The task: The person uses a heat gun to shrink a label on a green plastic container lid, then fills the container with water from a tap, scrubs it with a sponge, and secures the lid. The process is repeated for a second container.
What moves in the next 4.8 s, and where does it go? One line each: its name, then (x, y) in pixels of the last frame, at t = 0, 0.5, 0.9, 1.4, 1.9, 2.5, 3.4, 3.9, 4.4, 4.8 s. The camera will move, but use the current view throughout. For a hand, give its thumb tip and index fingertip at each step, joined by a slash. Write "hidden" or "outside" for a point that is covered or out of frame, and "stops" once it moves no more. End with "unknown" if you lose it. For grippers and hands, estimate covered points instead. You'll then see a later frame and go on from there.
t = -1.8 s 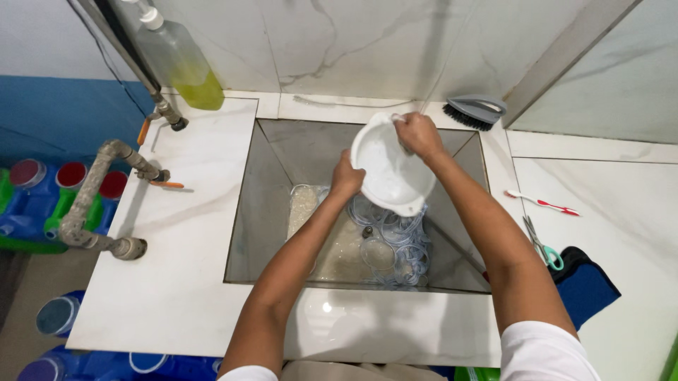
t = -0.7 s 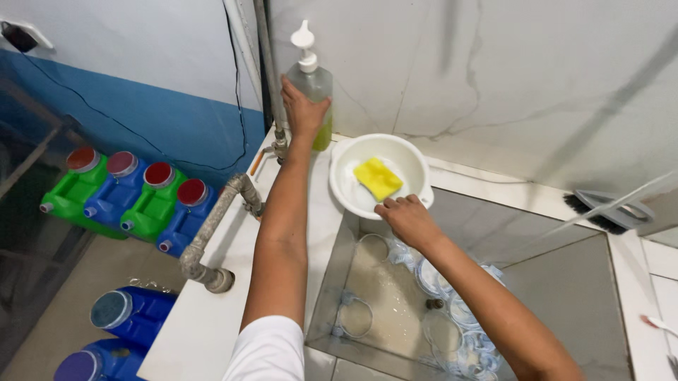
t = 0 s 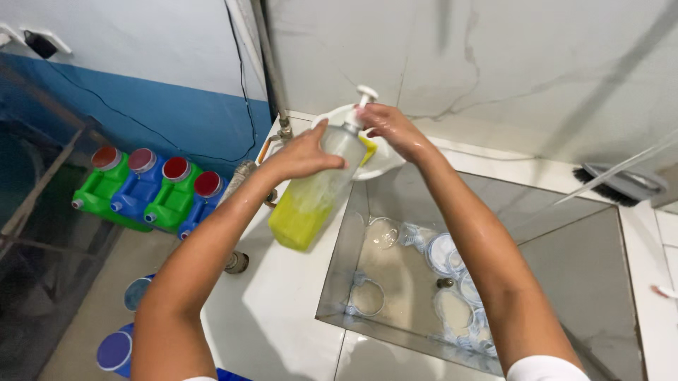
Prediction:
white plastic bowl: (366, 146) (366, 146) (366, 146) (366, 146) (412, 169) (564, 213) (541, 224) (536, 219) (515, 208) (504, 223)
yellow sponge: (368, 149) (368, 149) (368, 149) (368, 149) (396, 172) (552, 213) (569, 239) (566, 242) (539, 225) (528, 241)
clear bottle of yellow soap: (316, 190) (299, 214) (290, 213) (295, 198) (317, 105) stops
white pump dispenser top: (359, 108) (380, 100) (381, 100) (340, 110) (308, 38) (304, 53) stops
left hand: (342, 166)/(319, 117) (328, 191)/(309, 156) (320, 188)/(305, 169) (318, 174)/(292, 136) (336, 100)/(280, 64) (363, 116)/(318, 104) (497, 221)/(491, 201) (488, 221)/(481, 200) (467, 213)/(460, 195) (455, 227)/(449, 209)
right hand: (365, 115)/(360, 119) (373, 94)/(377, 105) (372, 94)/(377, 107) (348, 113)/(347, 123) (420, 210)/(411, 205) (537, 252)/(534, 244) (526, 172)/(516, 178) (535, 166)/(523, 173) (533, 173)/(531, 177) (536, 158)/(524, 152)

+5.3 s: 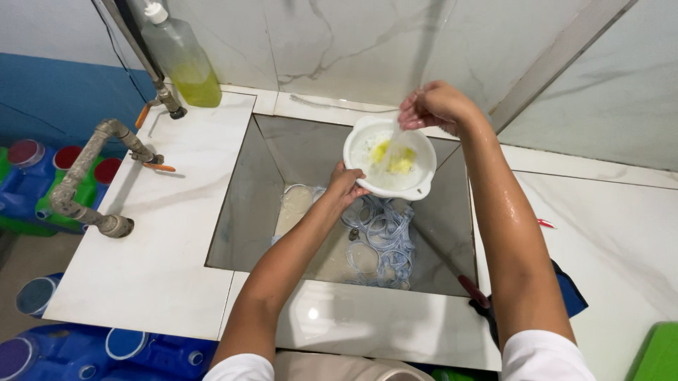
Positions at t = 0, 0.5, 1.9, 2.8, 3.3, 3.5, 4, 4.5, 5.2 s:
white plastic bowl: (390, 157) (407, 136) (358, 140) (420, 149) (404, 125) (387, 126) (374, 149) (407, 162) (413, 152)
yellow sponge: (394, 158) (407, 132) (353, 143) (418, 154) (399, 121) (380, 124) (373, 152) (416, 163) (426, 154)
left hand: (366, 172)/(358, 156) (384, 148)/(376, 133) (336, 153)/(330, 135) (394, 159)/(392, 139) (383, 137)/(378, 121) (367, 139)/(361, 123) (351, 162)/(348, 147) (380, 173)/(379, 157) (388, 163)/(385, 146)
right hand: (417, 99)/(408, 108) (459, 187)/(454, 185) (434, 249)/(439, 257) (437, 250)/(441, 258) (438, 254)/(440, 260) (438, 253)/(439, 259) (437, 251)/(440, 259) (437, 250)/(440, 257) (451, 194)/(451, 190)

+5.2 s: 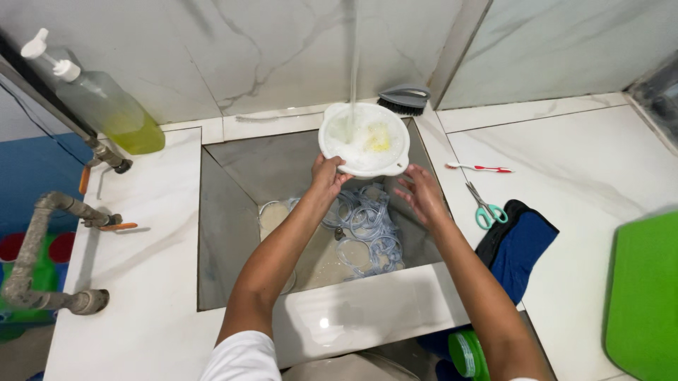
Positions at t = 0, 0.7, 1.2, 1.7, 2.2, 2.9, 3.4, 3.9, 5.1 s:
white plastic bowl: (364, 140) (360, 141) (388, 136) (456, 126) (470, 128) (470, 128) (470, 128) hidden hidden
yellow sponge: (377, 139) (367, 139) (393, 135) (464, 119) (475, 123) (475, 123) (475, 123) hidden hidden
left hand: (345, 157)/(338, 142) (341, 165)/(329, 153) (372, 164)/(354, 152) (446, 154)/(420, 143) (353, 127)/(357, 127) (357, 106)/(362, 104) (481, 254)/(488, 248) outside outside
right hand: (411, 169)/(410, 165) (396, 157)/(393, 152) (426, 153)/(425, 148) (496, 137)/(489, 133) (366, 118)/(361, 122) (365, 137)/(358, 127) (518, 322)/(515, 310) outside unknown

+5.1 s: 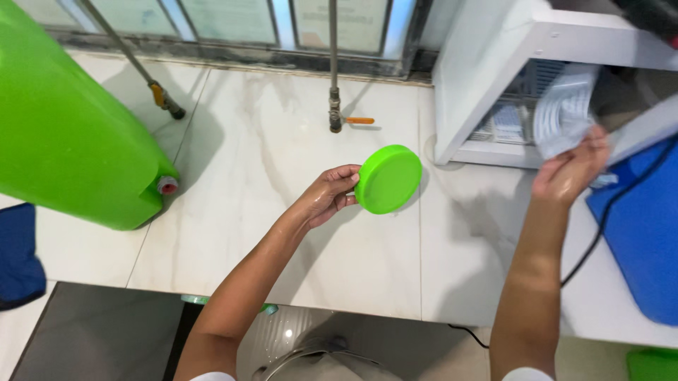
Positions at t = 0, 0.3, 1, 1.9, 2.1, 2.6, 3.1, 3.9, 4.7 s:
round green lid: (389, 179) (394, 204) (358, 185) (344, 164) (352, 171) (353, 175) (349, 164) (343, 133) (272, 115)
large printed shrink band: (565, 111) (471, 162) (394, 187) (345, 166) (345, 167) (351, 172) (348, 162) (348, 131) (276, 107)
red and black heat gun: (651, 19) (651, 19) (651, 19) (651, 19) (651, 19) (651, 19) (651, 19) outside (388, 195)
left hand: (359, 173)/(372, 173) (384, 185)/(394, 188) (349, 163)/(365, 178) (322, 153)/(333, 151) (324, 163)/(336, 162) (333, 180)/(350, 165) (343, 160)/(355, 155) (343, 121)/(350, 118) (263, 97)/(266, 95)
right hand: (577, 141)/(591, 127) (499, 162)/(497, 155) (384, 193)/(385, 176) (378, 200)/(380, 167) (383, 182)/(386, 156) (377, 172)/(377, 155) (399, 150)/(400, 131) outside (390, 212)/(389, 199)

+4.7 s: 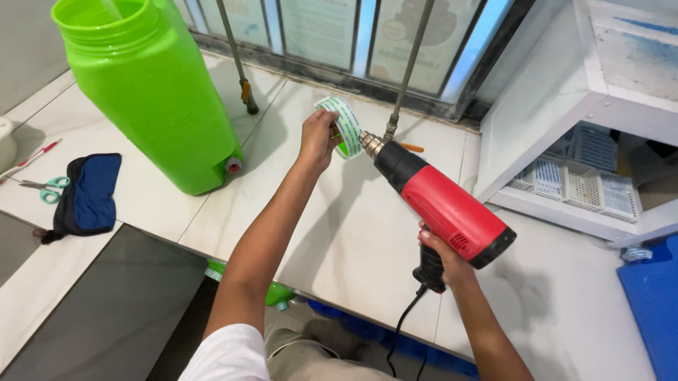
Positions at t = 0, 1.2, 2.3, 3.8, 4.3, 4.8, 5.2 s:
round green lid: (340, 129) (334, 115) (328, 142) (301, 126) (310, 124) (282, 143) (276, 152)
large printed shrink band: (344, 124) (330, 123) (316, 140) (304, 120) (312, 120) (280, 134) (279, 152)
red and black heat gun: (443, 206) (437, 216) (441, 191) (412, 214) (416, 206) (409, 189) (470, 184)
left hand: (336, 113)/(339, 112) (306, 99)/(313, 100) (310, 131)/(318, 127) (307, 115)/(303, 111) (322, 161)/(327, 146) (253, 160)/(258, 143) (290, 161)/(288, 154)
right hand: (426, 234)/(427, 223) (421, 243)/(417, 234) (437, 218)/(426, 212) (406, 238)/(411, 228) (419, 231)/(418, 216) (428, 222)/(414, 215) (465, 223)/(454, 202)

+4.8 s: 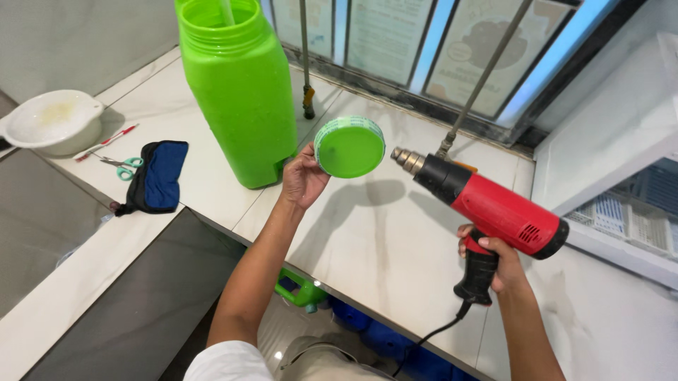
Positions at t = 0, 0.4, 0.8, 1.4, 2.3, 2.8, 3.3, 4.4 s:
round green lid: (350, 148) (332, 157) (333, 170) stops
large printed shrink band: (350, 140) (334, 157) (333, 173) stops
red and black heat gun: (487, 206) (542, 215) outside outside (498, 135) (408, 16) outside outside
small printed shrink sleeve: hidden hidden hidden (653, 240) (305, 87) outside outside outside
left hand: (314, 162)/(321, 147) (340, 166)/(338, 160) (518, 227)/(519, 225) (647, 244)/(646, 238) (302, 104)/(298, 97) outside outside outside
right hand: (482, 243)/(466, 234) (522, 249)/(509, 226) outside outside (487, 177)/(473, 151) (407, 63)/(394, 64) (390, 30)/(381, 33) (364, 9)/(360, 9)

